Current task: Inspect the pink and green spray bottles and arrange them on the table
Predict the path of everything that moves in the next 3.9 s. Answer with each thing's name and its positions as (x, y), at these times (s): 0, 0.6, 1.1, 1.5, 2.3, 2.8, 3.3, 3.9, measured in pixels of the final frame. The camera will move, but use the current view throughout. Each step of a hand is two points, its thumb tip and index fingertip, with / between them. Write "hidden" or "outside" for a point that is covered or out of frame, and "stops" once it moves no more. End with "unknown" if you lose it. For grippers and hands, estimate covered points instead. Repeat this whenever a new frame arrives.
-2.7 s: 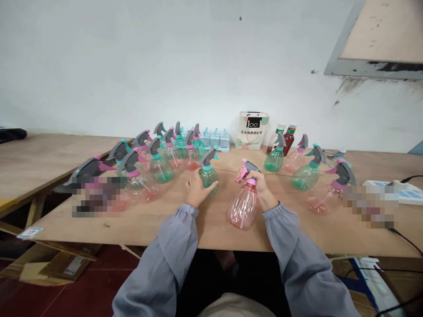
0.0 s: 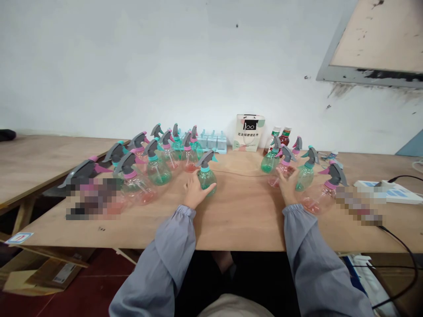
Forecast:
green spray bottle with teal trigger: (206, 177) (227, 184) (240, 190) (240, 192) (237, 199) (239, 199) (240, 199) (237, 196)
pink spray bottle with pink trigger: (189, 157) (189, 157) (188, 155) (194, 161) (206, 180) stops
left hand: (213, 184)/(200, 170) (234, 195)/(220, 176) (198, 156)/(182, 146) (202, 165)/(189, 155) (213, 189)/(202, 174) stops
right hand: (277, 168)/(288, 166) (225, 178)/(238, 162) (242, 170)/(241, 164) (244, 169)/(242, 163) (245, 179)/(245, 170) (247, 178)/(248, 170) (248, 179)/(247, 171) (243, 175)/(244, 169)

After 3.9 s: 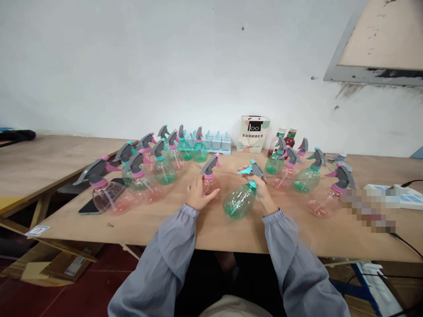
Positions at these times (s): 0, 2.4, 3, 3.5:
green spray bottle with teal trigger: (241, 197) (297, 189) stops
pink spray bottle with pink trigger: (210, 181) (235, 192) (233, 199) (235, 202)
green spray bottle with pink trigger: (200, 149) (200, 150) (204, 181) (208, 187)
left hand: (216, 190)/(206, 174) (206, 147)/(201, 140) (209, 180)/(206, 169) (212, 186)/(209, 175)
right hand: (247, 176)/(248, 170) (230, 177)/(229, 161) (233, 174)/(226, 168) (241, 177)/(237, 174)

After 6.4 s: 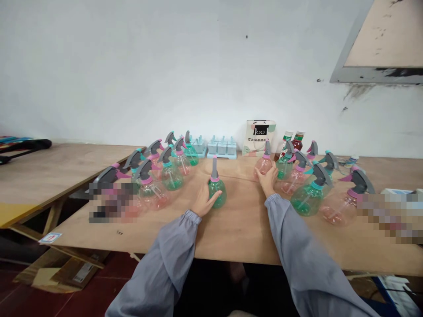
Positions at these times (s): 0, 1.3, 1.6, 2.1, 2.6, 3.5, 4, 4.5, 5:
green spray bottle with pink trigger: (216, 189) (235, 195) (238, 195) (243, 196) (241, 201) (240, 200) (245, 193) (265, 181) (269, 178)
pink spray bottle with pink trigger: (152, 191) (152, 191) (156, 185) (208, 186) stops
left hand: (219, 190)/(212, 177) (163, 176)/(139, 173) (170, 179)/(153, 178) (212, 182)/(208, 179) stops
right hand: (256, 168)/(272, 161) (229, 180)/(228, 169) (237, 178)/(234, 172) (247, 176)/(243, 174) (243, 181)/(238, 176) (247, 179)/(243, 172) (250, 173)/(252, 172) (264, 169)/(272, 164) (265, 171)/(275, 170)

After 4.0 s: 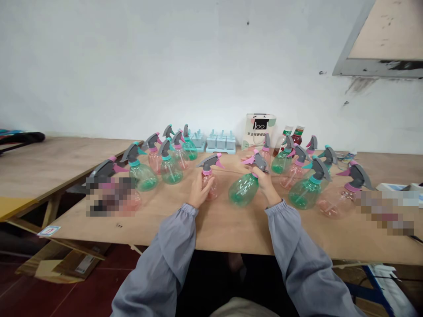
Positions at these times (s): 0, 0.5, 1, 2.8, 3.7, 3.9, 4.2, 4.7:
green spray bottle with pink trigger: (245, 187) (265, 176) (268, 172) stops
pink spray bottle with pink trigger: (208, 181) (209, 182) (209, 182) (244, 192) (243, 199) stops
green spray bottle with teal trigger: (170, 167) (170, 167) (170, 167) (174, 165) (210, 178) stops
left hand: (212, 178)/(209, 174) (213, 178)/(209, 173) (213, 178)/(209, 172) (185, 167)/(167, 159) (217, 182)/(206, 169) stops
right hand: (250, 167)/(252, 166) (264, 163)/(271, 158) (265, 166)/(274, 164) (250, 167)/(246, 165) (249, 176)/(246, 172) unknown

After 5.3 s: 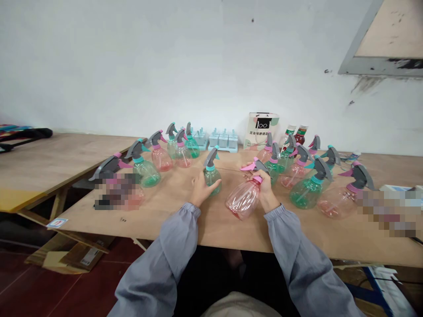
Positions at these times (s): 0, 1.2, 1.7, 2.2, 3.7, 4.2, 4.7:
pink spray bottle with pink trigger: (245, 195) (278, 188) stops
green spray bottle with teal trigger: (212, 176) (212, 176) (226, 183) (230, 189) (230, 199) stops
pink spray bottle with pink trigger: (182, 152) (182, 152) (182, 152) (182, 153) (206, 177) stops
left hand: (219, 180)/(208, 167) (219, 180)/(208, 167) (230, 192)/(225, 176) (188, 148)/(177, 139) (217, 180)/(207, 167) unknown
right hand: (253, 174)/(250, 166) (277, 177)/(302, 165) (221, 172)/(231, 156) (226, 176)/(229, 161) (236, 176)/(229, 169) (235, 178)/(230, 172) (237, 177)/(232, 174)

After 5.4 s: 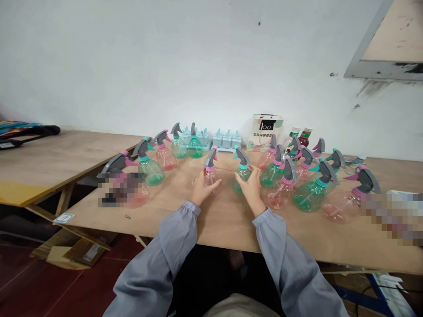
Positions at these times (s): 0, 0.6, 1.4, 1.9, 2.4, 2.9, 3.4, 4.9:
green spray bottle with teal trigger: (242, 176) (250, 156) (249, 155) stops
pink spray bottle with pink trigger: (211, 176) (210, 175) (210, 174) (237, 190) (242, 188) (243, 188) (235, 192) (234, 197)
green spray bottle with teal trigger: (195, 144) (195, 144) (195, 144) (195, 144) (197, 149) (199, 152) (204, 178) (204, 178)
left hand: (220, 181)/(210, 167) (220, 181)/(209, 167) (221, 181)/(210, 168) (239, 199)/(231, 179) unknown
right hand: (236, 173)/(247, 165) (243, 161)/(256, 155) (240, 159)/(256, 153) (229, 175)/(235, 159) (236, 178)/(236, 163) (239, 178)/(234, 167) (242, 168)/(235, 166) (245, 159)/(237, 168)

